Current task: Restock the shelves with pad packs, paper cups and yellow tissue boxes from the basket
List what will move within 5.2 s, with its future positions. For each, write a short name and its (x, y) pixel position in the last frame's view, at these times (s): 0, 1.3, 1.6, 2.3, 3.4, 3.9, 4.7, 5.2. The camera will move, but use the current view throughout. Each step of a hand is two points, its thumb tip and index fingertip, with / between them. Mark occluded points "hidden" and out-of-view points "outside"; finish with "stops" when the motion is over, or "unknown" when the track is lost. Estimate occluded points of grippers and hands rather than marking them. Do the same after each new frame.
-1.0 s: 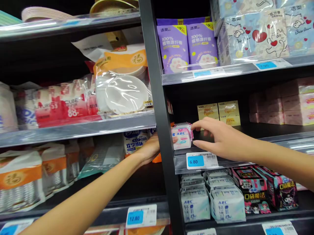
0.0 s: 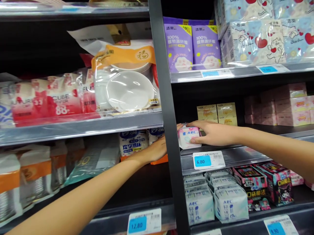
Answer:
right hand: (190, 141)/(186, 126) (191, 137)/(190, 124) (203, 115)/(200, 111) outside unknown

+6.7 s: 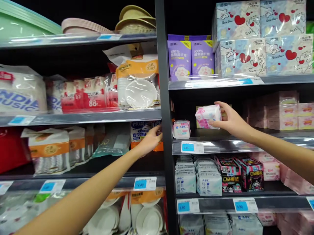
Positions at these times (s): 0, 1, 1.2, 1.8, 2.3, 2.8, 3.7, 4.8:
pink and white ABC pad pack: hidden (173, 127) (160, 131) (157, 129) (162, 129) (175, 127) (182, 130) (182, 130)
pink and white ABC pad pack: (209, 117) (210, 117) (209, 117) (209, 118) (209, 119) (209, 119) (204, 123) (200, 119)
left hand: (172, 133)/(171, 126) (163, 131)/(162, 132) (158, 128)/(161, 127) (153, 122)/(158, 127) (164, 118)/(168, 126) (173, 123)/(173, 125) (176, 134)/(178, 122) (182, 132)/(182, 121)
right hand: (207, 122)/(212, 104) (208, 118)/(212, 112) (208, 118)/(211, 113) (207, 118)/(210, 113) (206, 120)/(211, 114) (206, 120)/(210, 114) (200, 126)/(206, 119) (196, 121)/(203, 115)

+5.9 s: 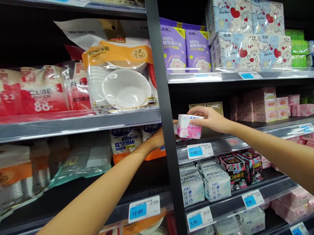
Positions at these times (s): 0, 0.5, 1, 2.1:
left hand: (184, 135)/(183, 122) (177, 131)/(179, 119) (181, 122)/(186, 115) (180, 126)/(184, 117)
right hand: (189, 123)/(186, 117) (188, 127)/(182, 119) (189, 127)/(178, 119) (184, 137)/(175, 124)

